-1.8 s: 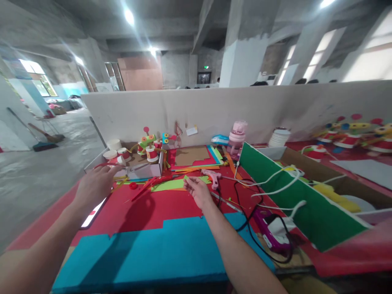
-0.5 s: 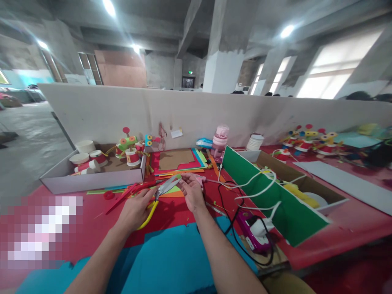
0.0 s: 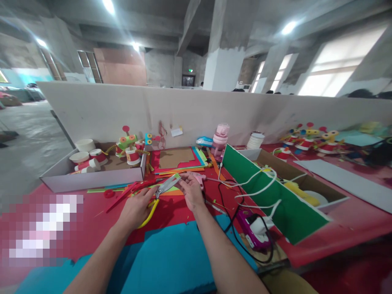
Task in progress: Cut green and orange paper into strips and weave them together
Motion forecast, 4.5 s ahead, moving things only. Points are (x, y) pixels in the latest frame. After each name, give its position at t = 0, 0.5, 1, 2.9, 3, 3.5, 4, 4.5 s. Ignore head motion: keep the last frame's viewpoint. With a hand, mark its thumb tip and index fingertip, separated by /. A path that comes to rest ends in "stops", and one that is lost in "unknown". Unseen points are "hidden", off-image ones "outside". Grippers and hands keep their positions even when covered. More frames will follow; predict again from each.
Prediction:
yellow-handled scissors: (156, 198) (157, 199) (156, 199) (117, 223) stops
small fringed green paper piece: (178, 176) (177, 177) (177, 178) (177, 183) (176, 184) (172, 185) (162, 191) (160, 193)
right hand: (178, 179)/(180, 176) (177, 179)/(180, 178) (178, 180)/(181, 178) (179, 179)/(181, 177) (178, 180)/(180, 178) (174, 184)/(176, 180) (163, 191)/(164, 188) (160, 192)/(162, 191)

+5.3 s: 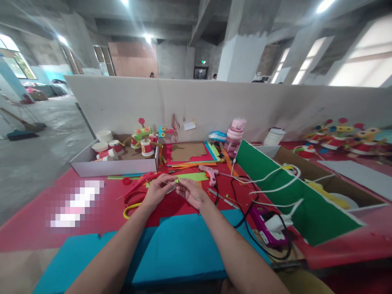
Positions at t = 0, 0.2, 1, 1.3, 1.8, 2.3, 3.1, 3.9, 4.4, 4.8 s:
small fringed green paper piece: (176, 181) (177, 182) (181, 177) (175, 178) (174, 178) (175, 178) (185, 179) (181, 182) hidden hidden
red paper strip: (137, 185) (137, 185) (137, 185) (137, 185) (137, 185) (137, 185) hidden (141, 178) (176, 181) (178, 186)
left hand: (176, 184)/(177, 178) (176, 181)/(176, 175) (175, 187)/(183, 177) (168, 177)/(170, 173) (174, 181)/(173, 178) (172, 178)/(172, 172) (166, 167)/(164, 166) (138, 182)/(137, 182) (179, 178)/(177, 182) (139, 172)/(140, 175)
right hand: (179, 179)/(178, 180) (181, 176)/(181, 178) (182, 177)/(182, 175) (180, 178)/(180, 173) (180, 177)/(179, 173) (177, 181)/(177, 177) (186, 174)/(185, 175) (183, 175)/(180, 183) (183, 175)/(180, 175) (181, 178)/(182, 179)

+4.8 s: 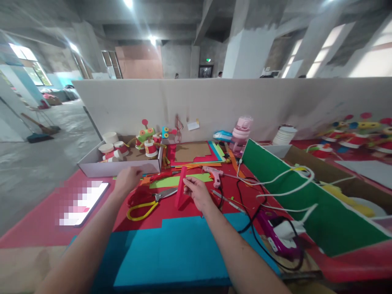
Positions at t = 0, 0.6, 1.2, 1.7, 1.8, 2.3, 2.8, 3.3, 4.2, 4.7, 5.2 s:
red paper strip: (181, 188) (181, 188) (181, 189) (182, 189) (182, 189) (183, 188) (186, 186) (190, 184) (200, 183) (198, 184) (195, 185)
blue paper strip: (137, 176) (137, 176) (135, 171) (134, 167) (137, 167) (171, 179) (178, 186) (161, 182) (140, 177) hidden hidden
left hand: (143, 173)/(144, 175) (136, 174)/(137, 177) (141, 172)/(143, 176) (134, 166)/(134, 168) (138, 166)/(137, 168) (171, 177)/(168, 177) (178, 184)/(175, 185) (132, 171)/(132, 174) (138, 169)/(137, 171) (159, 170)/(158, 172) (176, 166)/(176, 166)
right hand: (183, 179)/(184, 181) (183, 180)/(184, 181) (184, 180)/(185, 182) (184, 179)/(184, 181) (183, 179)/(184, 181) (185, 178)/(187, 179) (186, 177)/(188, 179) (189, 172)/(184, 180) (198, 170)/(194, 176) (195, 172)/(192, 179) (189, 174)/(187, 181)

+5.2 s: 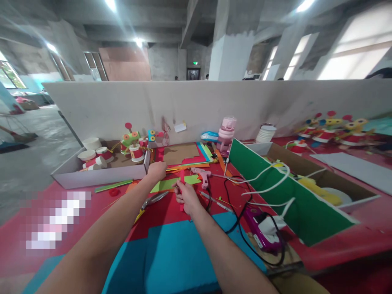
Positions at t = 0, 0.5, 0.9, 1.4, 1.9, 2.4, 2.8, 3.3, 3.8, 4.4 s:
red paper strip: (182, 189) (182, 188) (181, 187) (180, 188) (174, 190) (181, 185) (187, 185) (175, 191) hidden hidden
long orange paper strip: (176, 169) (177, 168) (157, 178) (161, 212) (163, 224) (161, 215) (159, 208) (168, 219) stops
left hand: (163, 170)/(164, 170) (162, 168)/(162, 169) (159, 169)/(158, 172) (170, 197)/(168, 198) (159, 182)/(159, 188) (166, 188)/(168, 185) (163, 195)/(167, 192) (178, 200)/(177, 194) (124, 179)/(126, 178) (141, 179)/(144, 178)
right hand: (175, 177)/(173, 185) (175, 177)/(173, 185) (176, 176)/(174, 183) (175, 176)/(172, 182) (166, 186)/(164, 190) (170, 181)/(174, 185) (178, 175)/(180, 176) (177, 175)/(164, 179) (183, 171)/(175, 177) (175, 178)/(172, 185)

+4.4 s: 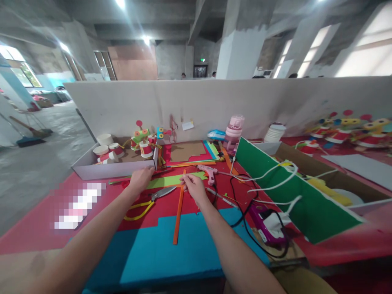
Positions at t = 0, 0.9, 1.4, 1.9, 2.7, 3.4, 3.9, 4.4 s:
yellow-handled scissors: (151, 200) (151, 200) (151, 200) (151, 200) (151, 200) (139, 197) (128, 195) (128, 195)
long orange paper strip: (180, 207) (180, 207) (180, 207) (180, 207) (179, 212) (176, 213) (172, 214) (169, 208)
wide light green paper strip: (175, 180) (175, 180) (175, 180) (175, 180) (175, 180) (175, 180) (177, 178) (174, 158)
left hand: (152, 174)/(154, 173) (149, 176)/(149, 178) (135, 184)/(134, 188) (145, 184)/(147, 185) unknown
right hand: (184, 174)/(181, 180) (175, 189)/(175, 194) (175, 189)/(175, 195) (176, 189)/(177, 196) (180, 202)/(174, 202) (185, 206)/(183, 206) (180, 207)/(179, 207) (181, 199)/(179, 200)

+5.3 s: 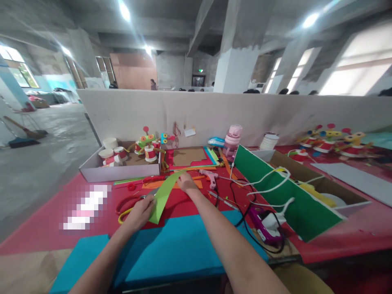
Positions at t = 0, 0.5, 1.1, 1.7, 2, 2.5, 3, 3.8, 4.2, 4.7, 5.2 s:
wide light green paper strip: (165, 190) (165, 186) (165, 175) (172, 203) (172, 202) (173, 203) (173, 203) (183, 169) (179, 189) (174, 205) (179, 206)
left hand: (156, 199)/(154, 206) (155, 197)/(152, 204) (152, 189)/(153, 190) (167, 209)/(168, 208) (168, 208)/(169, 207) (165, 201)/(164, 206) (163, 200)/(164, 199) (175, 181)/(174, 185) (168, 173)/(169, 177) (173, 179)/(173, 183) (174, 178)/(176, 180)
right hand: (178, 177)/(177, 178) (209, 209)/(204, 209) (209, 199)/(204, 198) (183, 205)/(185, 200) (177, 205)/(176, 204) (180, 201)/(182, 203) (179, 200)/(183, 200) (182, 173)/(175, 177) (177, 178)/(175, 182) (168, 191)/(167, 194) (170, 183)/(168, 188)

